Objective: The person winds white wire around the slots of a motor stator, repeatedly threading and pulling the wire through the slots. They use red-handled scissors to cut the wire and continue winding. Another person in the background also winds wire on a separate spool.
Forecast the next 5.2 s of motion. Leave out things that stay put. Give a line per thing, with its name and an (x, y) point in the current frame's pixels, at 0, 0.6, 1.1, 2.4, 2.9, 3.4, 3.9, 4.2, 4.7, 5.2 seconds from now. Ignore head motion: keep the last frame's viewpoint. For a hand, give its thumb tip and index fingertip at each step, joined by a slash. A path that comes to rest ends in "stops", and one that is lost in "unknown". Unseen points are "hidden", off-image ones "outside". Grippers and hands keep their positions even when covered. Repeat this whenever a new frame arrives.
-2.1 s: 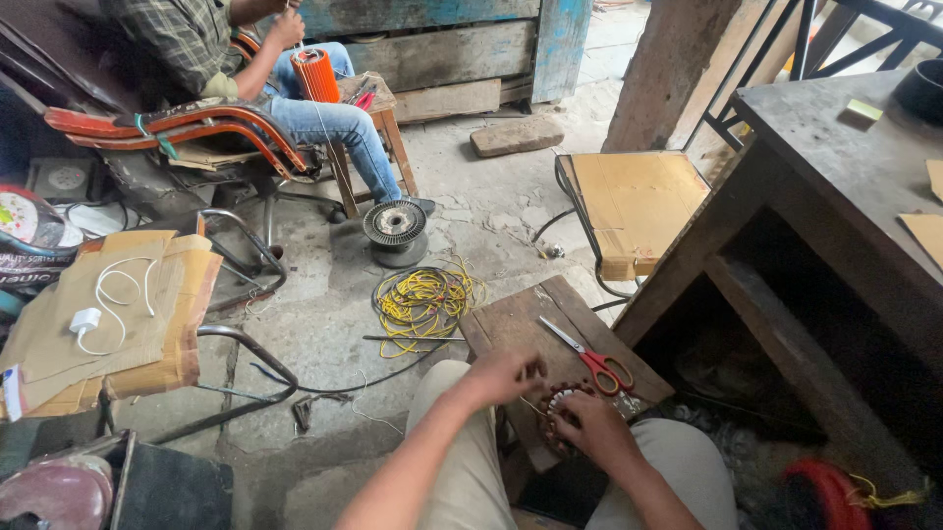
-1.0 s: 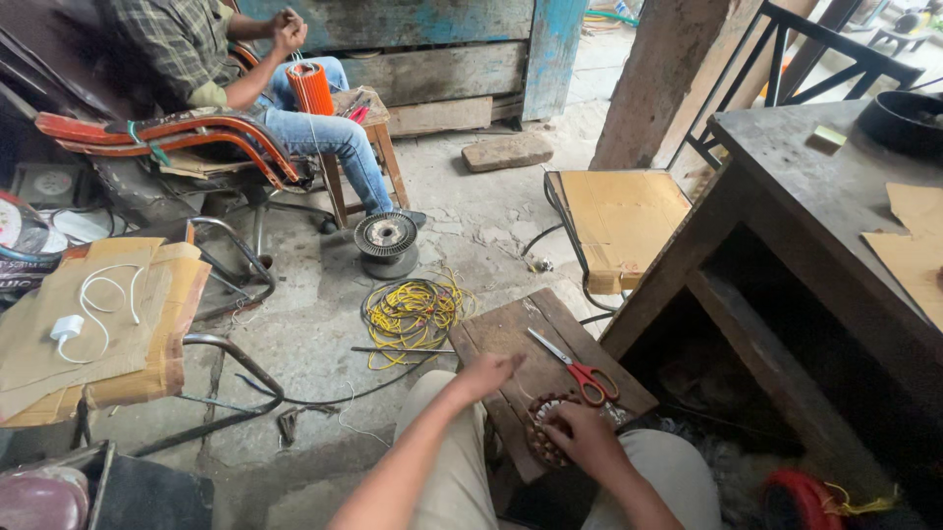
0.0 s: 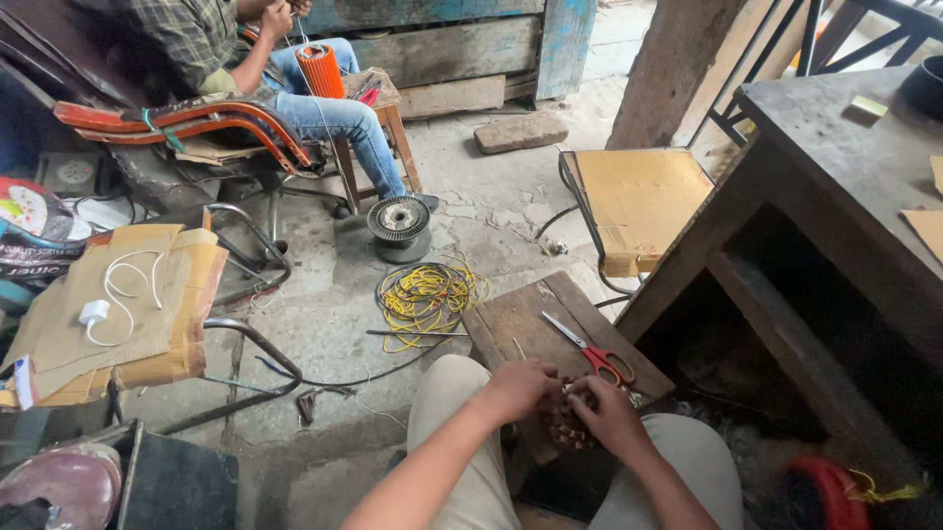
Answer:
round copper-wound motor stator: (569, 418) (568, 403) (568, 405) (557, 399) (569, 413) (572, 404) (582, 408) (575, 407) (577, 414) (574, 399)
white winding wire: (519, 349) (509, 361) (494, 338) (494, 337) (504, 366) (506, 366) (495, 365) (491, 360) (487, 369) (488, 358)
left hand: (551, 409)/(553, 397) (464, 297)/(476, 314) (543, 387)/(545, 376) (540, 399)/(546, 379) (559, 408)/(551, 403) (440, 295)/(448, 297) (544, 389)/(561, 391) (546, 384)/(557, 384) (550, 396)/(557, 398) (555, 387)/(553, 376)
right hand: (571, 399)/(574, 391) (558, 410)/(562, 401) (557, 405)/(566, 400) (554, 402)/(562, 396) (561, 388)/(561, 383) (575, 365)/(568, 353) (626, 303)/(606, 298) (577, 394)/(570, 387) (598, 320)/(600, 295) (566, 410)/(566, 393)

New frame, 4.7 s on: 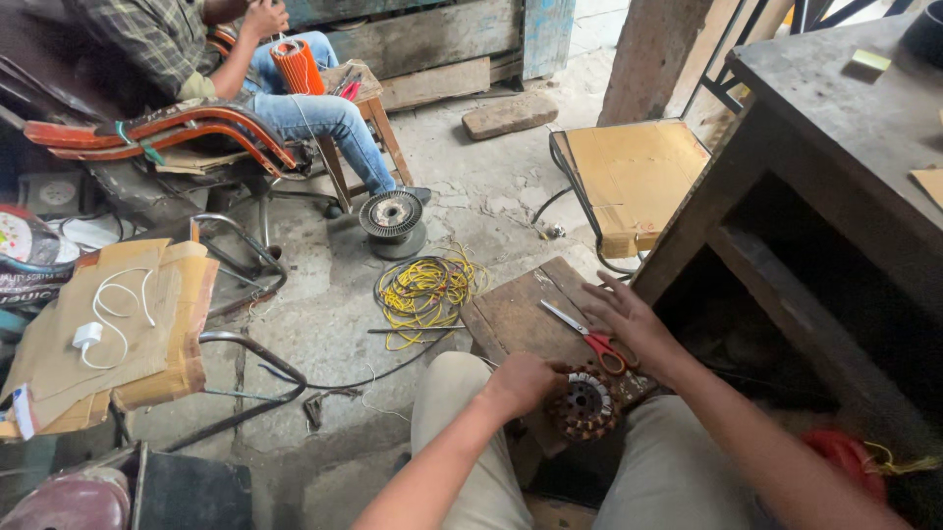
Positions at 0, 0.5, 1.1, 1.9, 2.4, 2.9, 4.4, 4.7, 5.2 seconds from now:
round copper-wound motor stator: (582, 402) (578, 388) (573, 381) (572, 386) (574, 387) (579, 388) (568, 393) (571, 392) (575, 389)
white winding wire: (489, 362) (490, 351) (493, 346) (571, 363) (497, 348) (495, 350) (560, 371) (530, 378) (507, 346)
left hand: (555, 386)/(561, 387) (559, 376)/(556, 365) (552, 373)/(559, 369) (549, 367)/(566, 367) (559, 377)/(561, 363) (558, 381)/(563, 371) (559, 384)/(551, 379) (520, 303)/(514, 336) (424, 288)/(438, 298)
right hand: (598, 307)/(599, 281) (571, 398)/(570, 382) (567, 393)/(575, 380) (577, 381)/(579, 371) (579, 388)/(578, 377) (586, 370)/(587, 354) (567, 400)/(565, 383) (564, 403)/(561, 386) (567, 406)/(561, 390)

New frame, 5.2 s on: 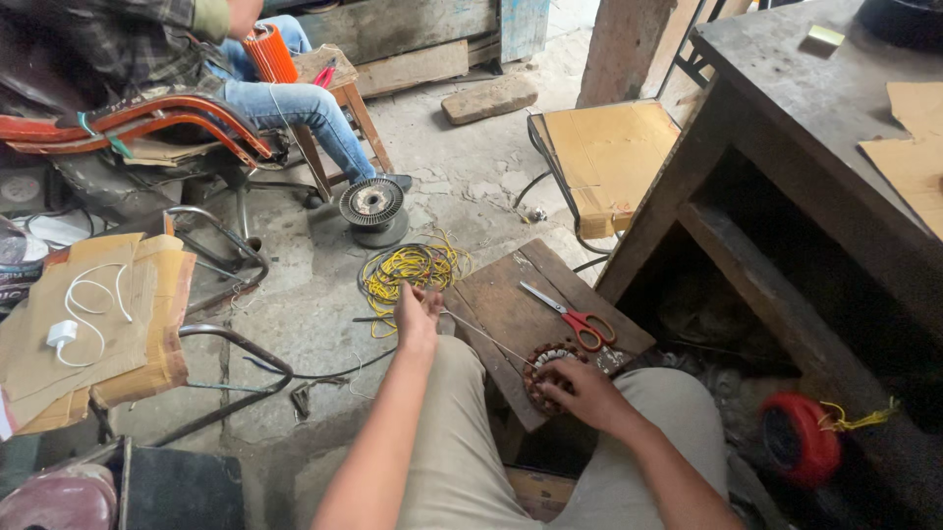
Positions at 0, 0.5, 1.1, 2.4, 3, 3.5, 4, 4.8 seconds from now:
white winding wire: (488, 337) (523, 366) (475, 346) (532, 363) (542, 363) (540, 361) (492, 340) (540, 363)
left hand: (402, 283)/(416, 293) (537, 347)/(528, 339) (538, 362)/(532, 348) (531, 368)/(521, 357) (521, 362)/(533, 345) (540, 368)/(531, 376) (434, 269)/(443, 284) (535, 381)/(532, 371)
right hand: (546, 394)/(541, 379) (617, 322)/(579, 313) (537, 411)/(556, 342) (543, 379)/(549, 371) (544, 369)/(549, 363) (547, 369)/(546, 361) (542, 383)/(546, 374) (548, 362)/(551, 356)

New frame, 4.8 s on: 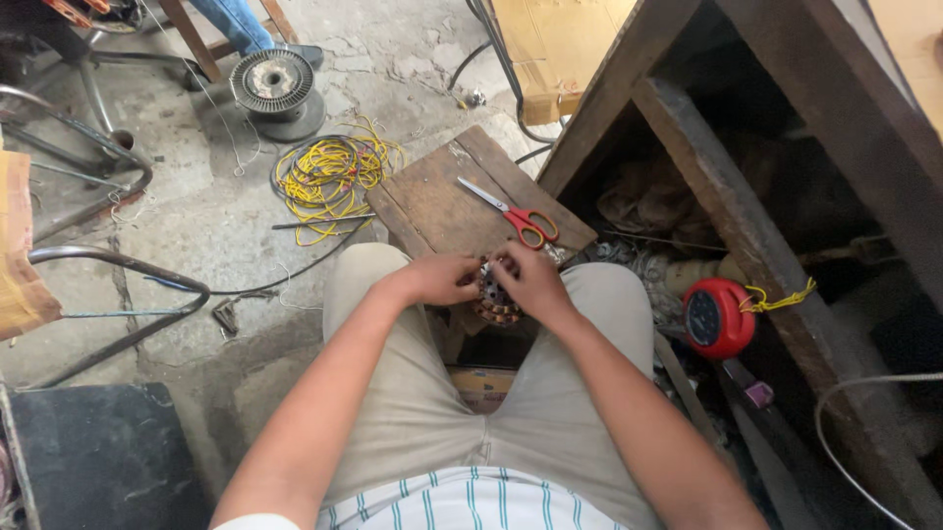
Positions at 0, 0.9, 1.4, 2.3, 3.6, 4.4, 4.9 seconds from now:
white winding wire: (483, 271) (460, 279) (430, 267) (460, 274) (485, 271) (439, 239) (452, 275)
left hand: (479, 290)/(476, 280) (478, 236)/(467, 266) (336, 176)/(310, 164) (474, 256)/(473, 255) (481, 270)/(480, 259) (399, 177)/(411, 206) (451, 240)/(453, 212)
right hand: (493, 270)/(495, 262) (491, 285)/(494, 275) (483, 290)/(491, 282) (491, 276)/(494, 271) (496, 270)/(498, 263) (489, 288)/(492, 282) (491, 268)/(493, 264)

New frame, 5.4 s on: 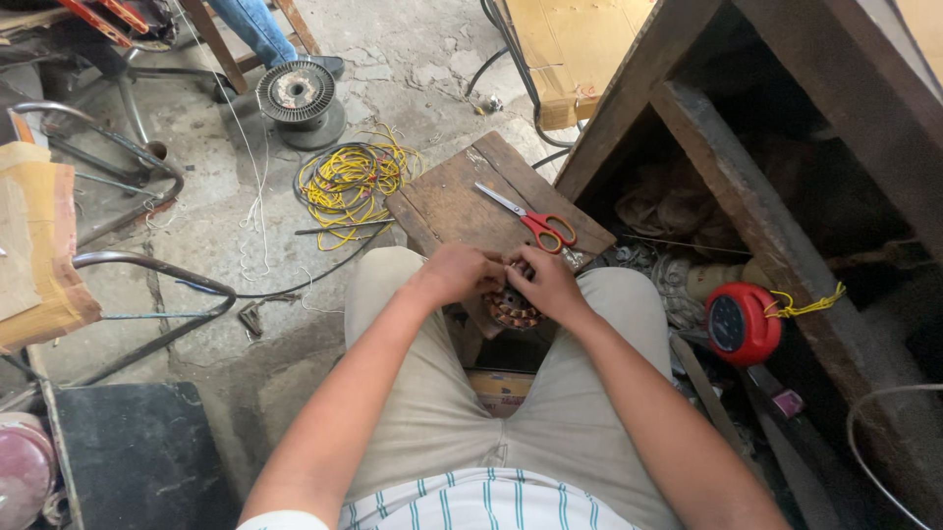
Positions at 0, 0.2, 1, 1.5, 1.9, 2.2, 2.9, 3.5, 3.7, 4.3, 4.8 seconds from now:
white winding wire: (502, 265) (502, 272) (466, 269) (498, 272) (506, 269) (503, 270) (506, 263) (504, 267) (502, 273) (454, 264) (508, 269)
left hand: (491, 288)/(494, 283) (503, 282)/(496, 278) (465, 232)/(460, 219) (486, 282)/(491, 269) (485, 288)/(493, 273) (486, 287)/(491, 271) (494, 285)/(494, 277) (497, 285)/(497, 274) (509, 263)/(496, 274) (399, 176)/(378, 156) (490, 286)/(502, 278)
right hand: (510, 270)/(511, 261) (508, 274)/(511, 265) (506, 291)/(510, 283) (508, 289)/(510, 279) (509, 288)/(513, 280) (508, 289)/(511, 281) (513, 281)/(513, 272) (511, 275)/(512, 270) (510, 277)/(510, 268) (508, 285)/(510, 279) (515, 280)/(516, 274)

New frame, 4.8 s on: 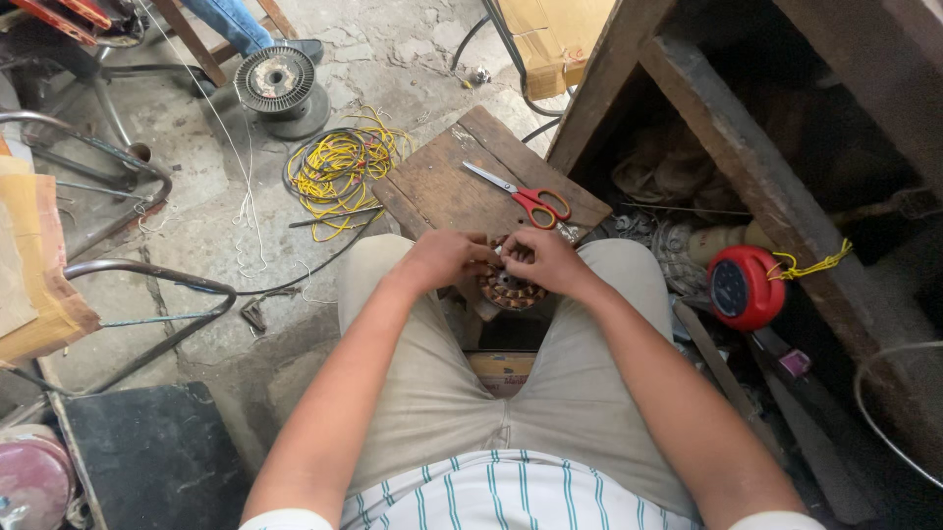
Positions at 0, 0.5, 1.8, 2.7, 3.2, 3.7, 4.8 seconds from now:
white winding wire: (498, 253) (486, 266) (436, 252) stops
left hand: (481, 272)/(493, 263) (480, 260)/(485, 252) (554, 306)/(555, 274) (587, 354)/(587, 337) (574, 345)/(581, 334) (484, 305)/(485, 312) (522, 248)/(531, 267)
right hand: (506, 264)/(508, 258) (529, 220)/(519, 214) (697, 196)/(616, 169) (647, 214)/(559, 189) (635, 207)/(540, 193) (757, 304)/(737, 188) (624, 218)/(588, 192)

